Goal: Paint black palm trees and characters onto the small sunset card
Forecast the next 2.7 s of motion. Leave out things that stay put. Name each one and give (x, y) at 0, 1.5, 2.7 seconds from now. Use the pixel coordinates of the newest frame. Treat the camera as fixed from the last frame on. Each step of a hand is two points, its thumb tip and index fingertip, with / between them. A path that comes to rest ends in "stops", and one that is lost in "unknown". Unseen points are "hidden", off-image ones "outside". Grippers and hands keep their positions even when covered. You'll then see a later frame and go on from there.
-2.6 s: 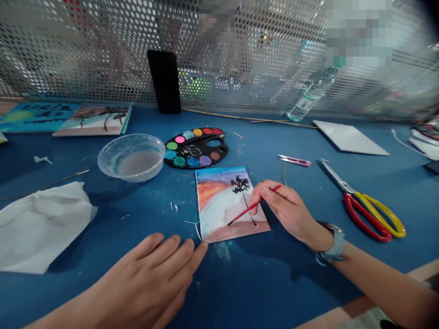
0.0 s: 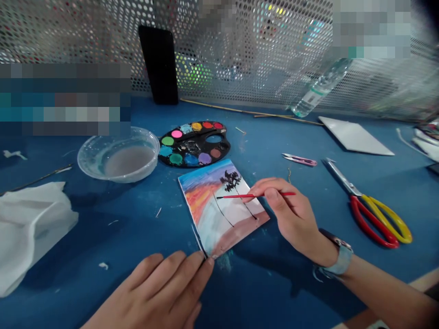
right hand: (263, 191)/(251, 195) (270, 182)/(256, 190) (257, 196)/(244, 201)

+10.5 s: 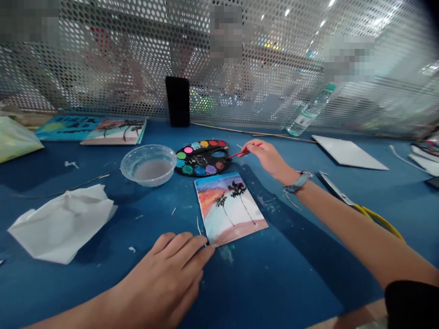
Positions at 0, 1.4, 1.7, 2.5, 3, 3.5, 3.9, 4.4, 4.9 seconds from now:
red paintbrush: (245, 152) (248, 192) (253, 194) (252, 193) (253, 198) (252, 194) (246, 200) (253, 189) (252, 193)
left hand: (198, 269)/(217, 249) (199, 261)/(217, 246) (202, 263)/(216, 248) (202, 263)/(216, 247) (199, 259)/(214, 246) (201, 261)/(215, 248) (199, 263)/(214, 250) (199, 264)/(215, 249) (206, 261)/(218, 246)
right hand: (245, 144)/(244, 152) (254, 192)/(244, 193) (260, 189)/(250, 195) (260, 188)/(250, 193) (261, 190)/(252, 198) (262, 190)/(252, 193) (253, 194)/(242, 199) (261, 185)/(252, 190) (259, 185)/(251, 192)

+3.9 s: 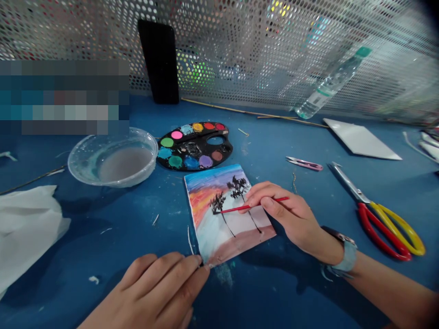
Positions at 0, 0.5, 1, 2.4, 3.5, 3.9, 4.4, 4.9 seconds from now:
red paintbrush: (251, 207) (261, 192) (260, 196) (272, 175) (275, 163) (280, 181) (266, 179) (269, 181)
small sunset painting card: (227, 213) (227, 212) (229, 213) (238, 218) (224, 227) (226, 229) (228, 237) (228, 237)
left hand: (187, 296)/(208, 273) (187, 298)/(210, 273) (196, 303)/(213, 272) (180, 288)/(199, 266) (169, 250)/(180, 220) (167, 248)/(182, 223) (163, 288)/(184, 285) outside/(209, 316)
right hand: (261, 199)/(246, 205) (272, 187)/(259, 193) (269, 187)/(257, 195) (283, 169)/(278, 173) (300, 145)/(280, 158) (307, 159)/(289, 173) (291, 164)/(273, 171) (291, 165)/(276, 175)

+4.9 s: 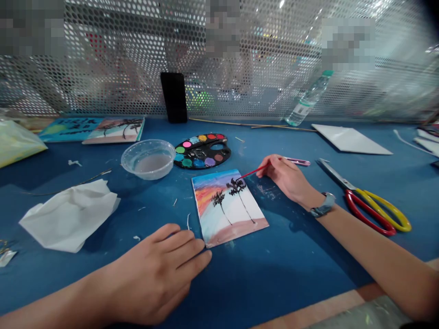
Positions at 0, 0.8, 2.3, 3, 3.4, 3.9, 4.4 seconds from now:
red paintbrush: (258, 170) (262, 168) (257, 196) (258, 196) (259, 195) (259, 195) (259, 191)
left hand: (196, 271)/(216, 257) (190, 266)/(209, 248) (191, 258)/(211, 246) (188, 257)/(211, 246) stops
right hand: (271, 155)/(263, 166) (275, 152)/(270, 163) (264, 175)/(259, 190) (266, 175)/(261, 190) (265, 175)/(261, 190) (265, 176)/(260, 190) (265, 170)/(262, 184)

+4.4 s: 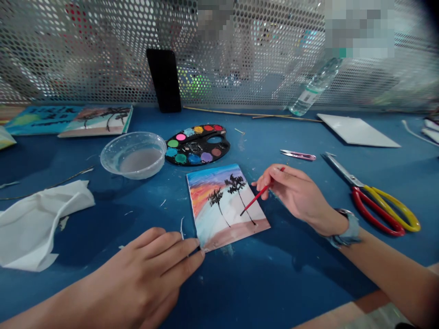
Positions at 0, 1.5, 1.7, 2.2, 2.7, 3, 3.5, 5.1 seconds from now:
red paintbrush: (262, 192) (255, 202) (253, 201) (255, 204) (254, 202) (254, 203) (263, 167) (290, 156)
small sunset painting card: (226, 206) (220, 203) (220, 202) (221, 202) (221, 202) (221, 202) (220, 203) (214, 206)
left hand: (178, 275)/(207, 257) (178, 268)/(204, 255) (179, 268)/(204, 255) (179, 268)/(204, 254) (175, 268)/(203, 254) (176, 269)/(203, 254) (177, 267)/(203, 256) (152, 327)/(181, 297)
right hand: (269, 168)/(266, 185) (266, 183)/(258, 199) (265, 181)/(256, 197) (263, 183)/(255, 198) (262, 182)/(256, 198) (263, 182)/(256, 198) (284, 158)/(266, 164) (292, 152)/(278, 153)

